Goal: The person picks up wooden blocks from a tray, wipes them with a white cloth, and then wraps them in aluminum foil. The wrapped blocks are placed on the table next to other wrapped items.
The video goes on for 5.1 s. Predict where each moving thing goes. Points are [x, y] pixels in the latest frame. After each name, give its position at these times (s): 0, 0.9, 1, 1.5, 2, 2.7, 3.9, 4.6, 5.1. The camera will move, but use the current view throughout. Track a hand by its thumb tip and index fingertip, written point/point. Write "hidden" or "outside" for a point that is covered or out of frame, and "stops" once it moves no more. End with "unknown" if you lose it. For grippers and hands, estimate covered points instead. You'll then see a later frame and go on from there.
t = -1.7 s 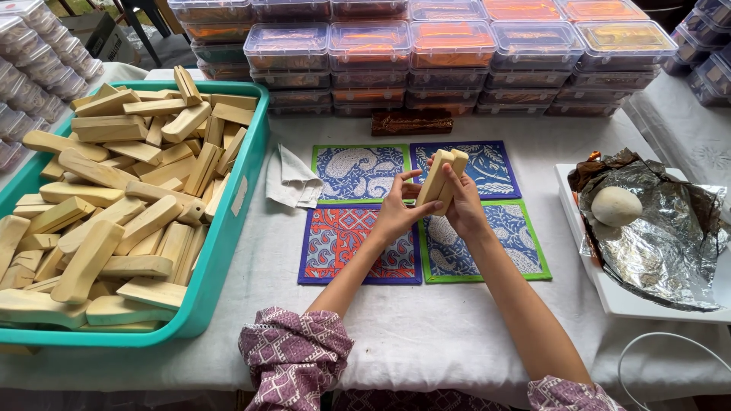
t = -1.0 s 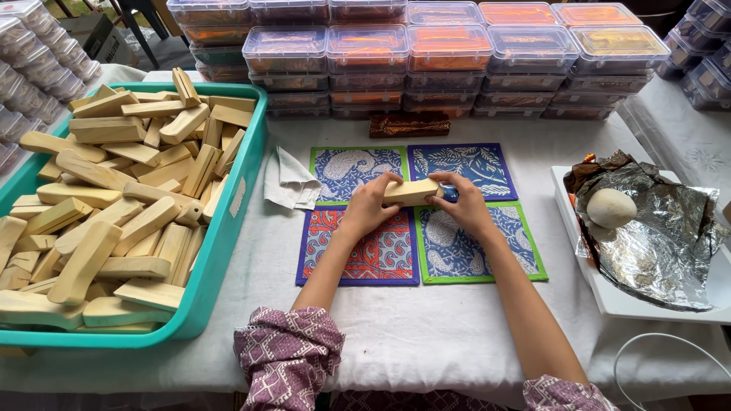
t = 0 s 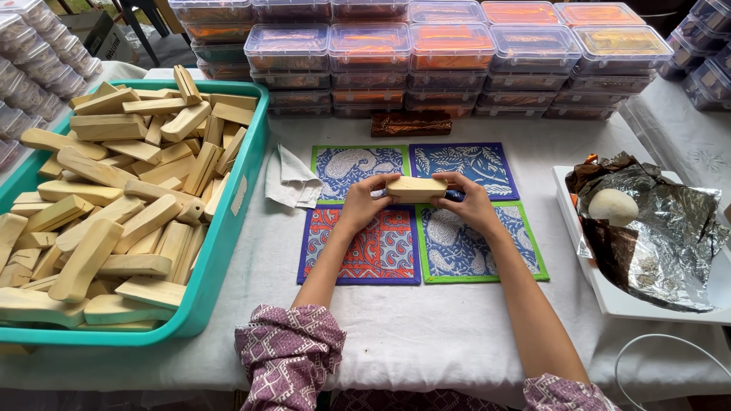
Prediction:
silver and copper foil sheet: [653, 240] [653, 240] [653, 240] [653, 240] [653, 246] [670, 230] [508, 153] [423, 158] [418, 210]
round off-white stone: [613, 208] [613, 208] [613, 208] [613, 208] [613, 208] [618, 208] [506, 198] [610, 214] [613, 226]
left hand: [398, 199]/[401, 175] [398, 198]/[397, 172] [397, 198]/[395, 172] [398, 198]/[395, 172] [398, 199]/[396, 172] [399, 200]/[396, 173] [476, 217]/[442, 158] [380, 160]/[364, 158] [372, 155]/[363, 149]
right hand: [431, 205]/[433, 178] [436, 192]/[439, 166] [458, 166]/[469, 142] [673, 192]/[699, 172] [676, 206]/[690, 197] [595, 210]/[628, 181] [501, 200]/[487, 176] [584, 219]/[611, 204] [475, 169]/[493, 140]

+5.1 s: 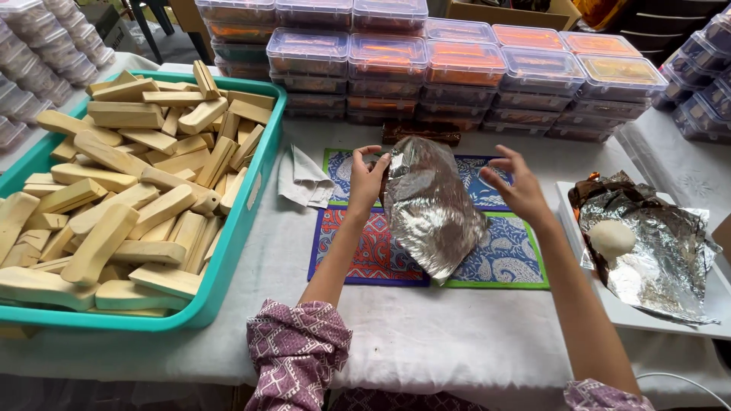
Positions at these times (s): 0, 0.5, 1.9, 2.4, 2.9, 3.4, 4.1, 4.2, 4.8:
stack of pale wooden blocks: hidden hidden [456, 183] [487, 156] [438, 197] [428, 211] stops
silver and copper foil sheet: [429, 209] [416, 219] [389, 202] [422, 187] [422, 178] stops
left hand: [386, 155]/[377, 149] [433, 174]/[414, 161] [407, 242]/[388, 205] [434, 216]/[422, 180] [420, 215]/[416, 187] [414, 223]/[404, 191] [411, 220]/[403, 187] [411, 219]/[402, 186] [422, 235]/[414, 210]
right hand: [485, 173]/[502, 147] [454, 188]/[459, 169] [457, 202]/[469, 177] [486, 180]/[502, 162] [451, 209]/[451, 188] [446, 232]/[438, 197] [441, 226]/[439, 194] stops

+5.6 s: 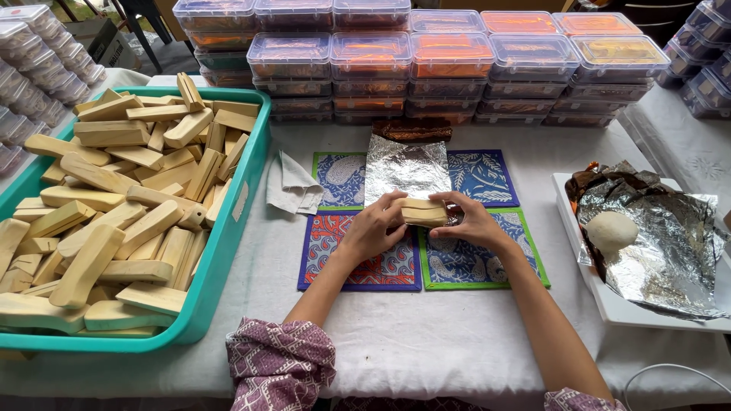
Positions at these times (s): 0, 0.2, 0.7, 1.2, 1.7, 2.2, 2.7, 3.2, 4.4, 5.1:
silver and copper foil sheet: [408, 180] [408, 182] [403, 195] [408, 201] [409, 200] [415, 200] [417, 203] [411, 207] stops
left hand: [403, 227]/[397, 218] [402, 223]/[397, 216] [409, 218]/[404, 200] [407, 213]/[398, 193] [420, 234]/[413, 219] [418, 230]/[416, 212] [410, 235]/[415, 204] [410, 240]/[402, 210] [397, 213]/[369, 190] [397, 212]/[386, 195]
right hand: [431, 235]/[430, 200] [432, 236]/[427, 201] [439, 218]/[435, 203] [437, 211]/[437, 217] [437, 210]/[438, 219] [433, 221]/[439, 198] [433, 235]/[430, 206] [432, 239]/[430, 209] [433, 240]/[432, 208] [434, 214]/[462, 162]

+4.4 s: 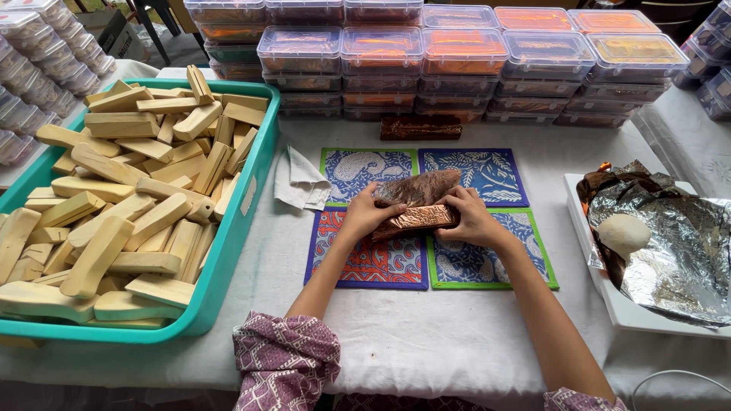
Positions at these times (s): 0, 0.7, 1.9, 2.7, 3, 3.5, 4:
silver and copper foil sheet: [418, 205] [422, 209] [431, 217] [421, 210] [427, 208] [433, 216] [437, 215]
left hand: [405, 209]/[377, 186] [405, 209]/[395, 191] [420, 227]/[417, 211] [384, 199]/[390, 193] [416, 204]/[407, 167] [419, 221]/[414, 208] [419, 220]/[413, 208]
right hand: [441, 237]/[441, 205] [443, 211]/[472, 160] [448, 213]/[440, 203] [449, 210]/[444, 202] [449, 209]/[445, 201] [450, 207]/[448, 202] [466, 200]/[477, 177]

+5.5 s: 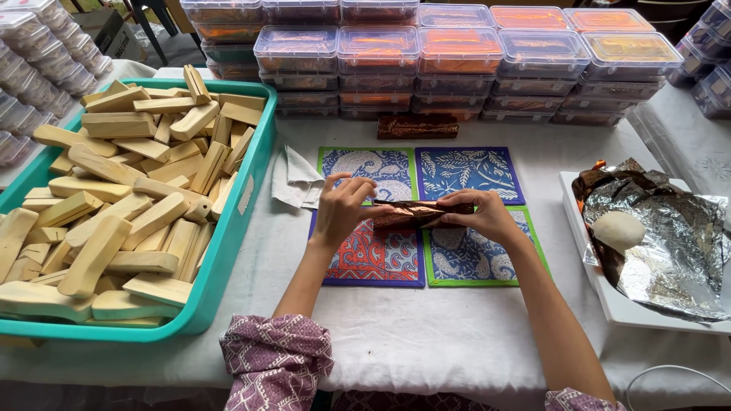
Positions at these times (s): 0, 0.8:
silver and copper foil sheet: [411, 215] [425, 178]
left hand: [393, 211]/[375, 199] [408, 183]/[408, 165]
right hand: [443, 219]/[438, 202] [442, 179]/[436, 166]

